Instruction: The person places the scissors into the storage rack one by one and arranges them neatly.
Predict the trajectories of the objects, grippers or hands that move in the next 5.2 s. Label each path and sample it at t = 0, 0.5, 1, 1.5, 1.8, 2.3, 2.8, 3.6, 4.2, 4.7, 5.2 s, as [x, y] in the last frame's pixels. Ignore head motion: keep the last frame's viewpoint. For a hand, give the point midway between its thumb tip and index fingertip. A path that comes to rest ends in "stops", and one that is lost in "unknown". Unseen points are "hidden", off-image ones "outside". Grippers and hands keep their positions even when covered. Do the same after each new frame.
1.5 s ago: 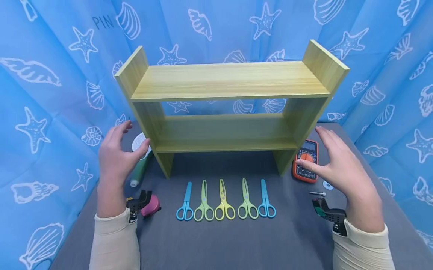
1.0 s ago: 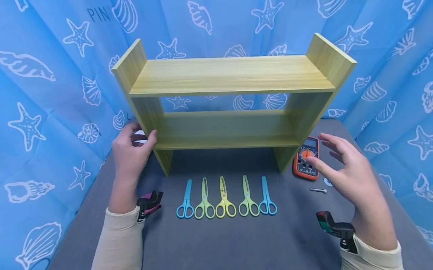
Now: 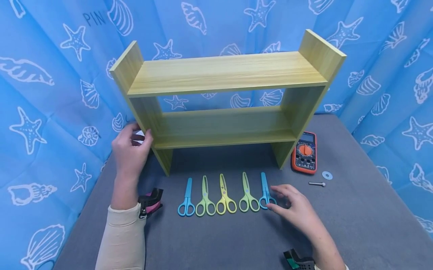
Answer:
blue scissors: [266, 195] [266, 194] [274, 191] [289, 177] [295, 160] [282, 101] [214, 54] [146, 76] [144, 80] stops
right hand: [272, 196] [277, 201] [285, 200] [303, 185] [312, 170] [303, 109] [226, 60] [165, 76] [159, 79] [199, 85] [246, 125]

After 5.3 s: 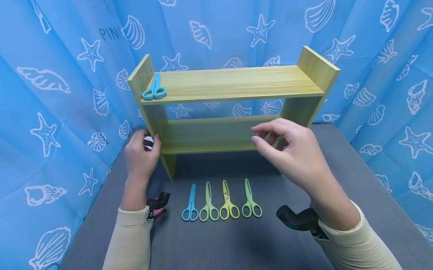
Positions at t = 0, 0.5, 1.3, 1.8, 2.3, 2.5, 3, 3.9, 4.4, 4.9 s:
light green scissors: [250, 200] [250, 200] [250, 200] [257, 199] [272, 184] [276, 177] [274, 137] [185, 78] [180, 86] [179, 86]
right hand: [257, 135] [268, 174] [261, 208] [269, 208] [286, 193] [292, 186] [292, 145] [201, 85] [197, 87] [211, 86]

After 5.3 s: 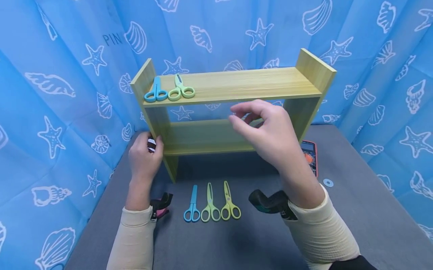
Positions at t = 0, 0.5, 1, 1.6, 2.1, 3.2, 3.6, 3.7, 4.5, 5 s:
yellow scissors: [229, 202] [229, 202] [229, 202] [229, 203] [236, 199] [273, 153] [266, 108] [261, 98] [212, 81] [208, 85]
right hand: [236, 115] [254, 161] [242, 198] [240, 209] [248, 206] [288, 163] [283, 117] [278, 107] [230, 87] [227, 75]

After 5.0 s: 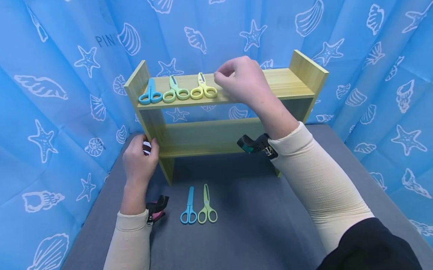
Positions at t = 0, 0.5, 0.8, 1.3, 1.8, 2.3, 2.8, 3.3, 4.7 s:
light green scissors: [206, 205] [206, 205] [206, 205] [206, 205] [206, 205] [206, 205] [211, 205] [231, 203] [251, 90]
right hand: [222, 77] [248, 89] [263, 116] [255, 161] [234, 183] [220, 205] [225, 214] [247, 211] [268, 96]

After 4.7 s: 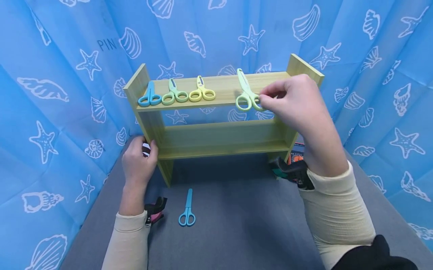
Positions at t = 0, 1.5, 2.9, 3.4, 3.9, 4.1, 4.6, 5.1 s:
light green scissors: [248, 92] [226, 88] stops
blue scissors: [188, 209] [188, 209] [188, 209] [190, 211] [211, 213] [222, 210] [248, 188] [275, 140]
right hand: [265, 99] [268, 132] [196, 215] [203, 221] [224, 222] [234, 219] [261, 199] [287, 151]

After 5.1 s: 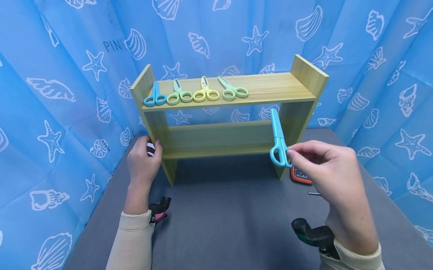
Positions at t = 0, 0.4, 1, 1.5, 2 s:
blue scissors: [279, 140] [276, 87] [256, 86] stops
right hand: [291, 151] [289, 95] [269, 84] [277, 90] unknown

